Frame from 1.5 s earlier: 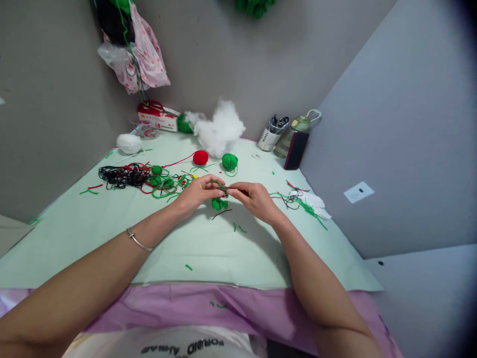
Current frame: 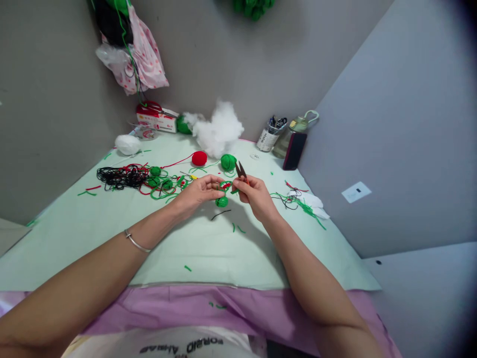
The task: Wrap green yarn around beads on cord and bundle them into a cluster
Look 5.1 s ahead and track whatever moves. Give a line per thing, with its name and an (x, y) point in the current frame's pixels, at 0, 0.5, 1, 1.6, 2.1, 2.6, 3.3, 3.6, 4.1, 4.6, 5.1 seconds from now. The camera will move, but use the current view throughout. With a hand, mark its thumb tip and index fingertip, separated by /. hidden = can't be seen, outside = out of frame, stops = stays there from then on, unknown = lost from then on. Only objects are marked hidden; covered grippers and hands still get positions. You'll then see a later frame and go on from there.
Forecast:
red-handled thread snips: (242, 175) (249, 170) (243, 173) (244, 172) (245, 172) (239, 180) (238, 213) stops
green and red yarn bead cluster: (223, 195) (229, 187) (224, 189) (223, 202) (226, 203) (207, 213) (208, 197) (217, 196) (217, 214) stops
left hand: (227, 194)/(224, 184) (226, 193)/(223, 185) (228, 195)/(228, 183) (226, 192)/(228, 184) (228, 198)/(230, 187) (231, 197)/(230, 204) (219, 181)/(217, 182) (219, 180)/(219, 182) (216, 189)/(218, 192) (195, 176)/(194, 179) (220, 183)/(218, 185)
right hand: (233, 181)/(234, 187) (239, 176)/(241, 183) (235, 179)/(236, 185) (238, 181)/(233, 182) (237, 182)/(233, 183) (231, 187)/(231, 188) (236, 191)/(235, 194) (238, 189)/(236, 190) (230, 185)/(231, 187) (235, 181)/(235, 183) (229, 184)/(226, 188)

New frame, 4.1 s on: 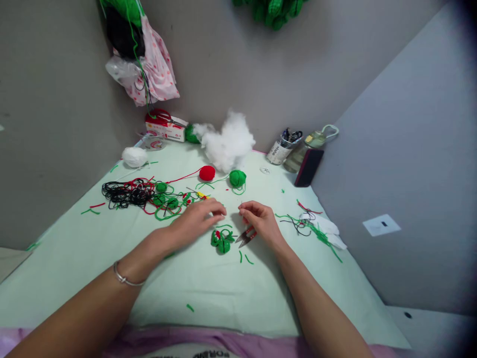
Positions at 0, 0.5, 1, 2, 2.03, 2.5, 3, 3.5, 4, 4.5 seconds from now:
green yarn-wrapped bead with tail: (172, 204) (169, 209) (165, 216) (175, 223) stops
left hand: (224, 217)/(226, 219) (202, 200)/(201, 201) (229, 214)/(226, 213) (227, 207)/(230, 211) (227, 207)/(230, 211) (231, 222)/(240, 211) (231, 222)/(242, 205) (230, 221)/(241, 206) (228, 222)/(237, 212) (230, 221)/(239, 214)
right hand: (239, 211)/(240, 211) (245, 209)/(244, 209) (240, 218)/(236, 219) (231, 231)/(232, 232) (236, 226)/(237, 226) (240, 217)/(241, 216) (238, 219)/(234, 219) stops

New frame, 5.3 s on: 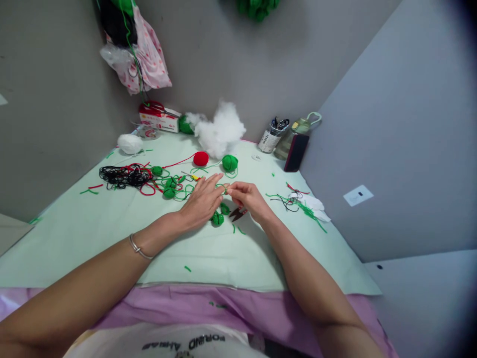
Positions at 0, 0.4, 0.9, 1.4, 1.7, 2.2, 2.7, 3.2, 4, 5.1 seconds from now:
green and red yarn bead cluster: (218, 216) (218, 216) (218, 216) (218, 216) (218, 216) (218, 216) (218, 216) (218, 216) (218, 216) (222, 197)
green yarn-wrapped bead with tail: (169, 192) (169, 192) (169, 192) (170, 193) (199, 190) (243, 186) (225, 206) (221, 209) (252, 211) (225, 212)
left hand: (221, 196)/(228, 190) (218, 194)/(228, 188) (222, 188)/(222, 189) (221, 187)/(218, 190) (215, 187)/(212, 189) (206, 177)/(199, 177) (224, 190)/(229, 180) (229, 198)/(230, 191) (222, 190)/(226, 193) (226, 189)/(221, 190)
right hand: (225, 190)/(227, 195) (227, 189)/(227, 195) (225, 186)/(224, 192) (225, 191)/(221, 194) (232, 188)/(228, 191) (242, 178)/(242, 181) (237, 183)/(238, 185) (251, 174)/(254, 176) (288, 157)/(287, 165) (227, 193)/(233, 192)

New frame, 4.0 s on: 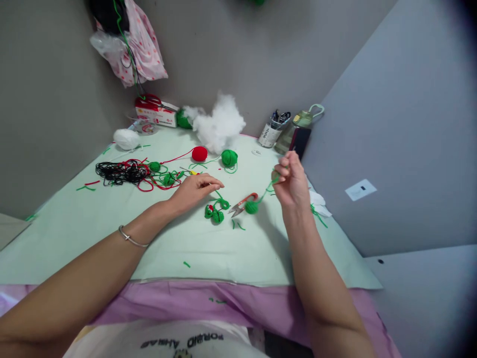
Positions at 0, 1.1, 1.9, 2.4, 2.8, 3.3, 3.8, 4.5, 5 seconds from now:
green and red yarn bead cluster: (216, 211) (221, 193) (222, 198) (223, 192) (225, 195) (230, 190) (216, 195) (229, 195) (243, 185)
green yarn-wrapped bead with tail: (252, 207) (225, 207) (226, 208) (225, 208) (226, 207) (226, 207) (226, 208) (226, 208) (244, 206)
left hand: (222, 186)/(225, 188) (225, 184)/(220, 185) (231, 189)/(231, 190) (224, 182)/(222, 182) (226, 183)/(222, 185) (227, 186)/(223, 188) (224, 183)/(218, 183) (223, 181)/(216, 182) (202, 185)/(201, 187)
right hand: (290, 150)/(288, 159) (226, 189)/(233, 187) (235, 180)/(240, 181) (232, 182)/(238, 183) (237, 179)/(242, 180) (238, 178)/(243, 179) (227, 194)/(232, 193) (237, 183)/(243, 183) (252, 170)/(259, 171)

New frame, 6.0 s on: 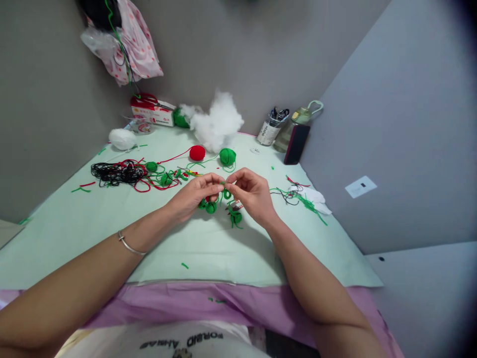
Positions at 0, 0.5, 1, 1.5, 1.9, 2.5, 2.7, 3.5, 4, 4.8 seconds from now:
right hand: (223, 183)/(230, 186) (224, 184)/(229, 186) (225, 181)/(231, 183) (230, 178)/(233, 180) (225, 181)/(230, 182) (228, 180)/(231, 181) (227, 181)/(230, 183) (228, 183)/(227, 185) (225, 184)/(220, 186) (224, 181)/(224, 186)

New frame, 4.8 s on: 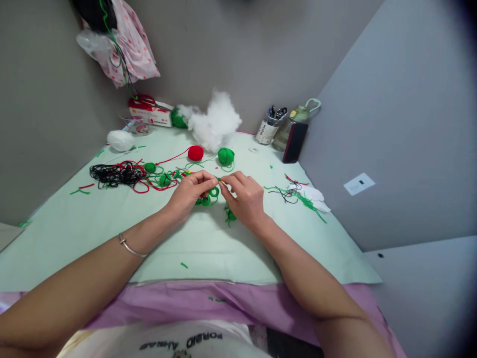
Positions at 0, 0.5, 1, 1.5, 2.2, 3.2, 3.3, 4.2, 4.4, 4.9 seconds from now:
green and red yarn bead cluster: (208, 197) (208, 198) (209, 208) (210, 213) (209, 211) (203, 199) (201, 195) stops
green yarn-wrapped bead with tail: (231, 214) (232, 213) (225, 207) (222, 214) (219, 205) (210, 188) (207, 185) hidden hidden hidden
left hand: (219, 181)/(215, 185) (222, 186)/(221, 186) (228, 197)/(226, 200) (233, 203)/(230, 210) (227, 197)/(227, 205) (212, 184)/(216, 184) (209, 180)/(211, 179) (216, 182)/(219, 186) (218, 183)/(214, 188) (217, 179)/(210, 185)
right hand: (222, 181)/(222, 186) (229, 173)/(227, 185) (246, 165)/(247, 168) (244, 166)/(243, 172) (258, 156)/(258, 161) (251, 161)/(254, 163) (252, 162)/(255, 162) (245, 168)/(244, 166) (244, 170)/(242, 166) (234, 200)/(223, 193)

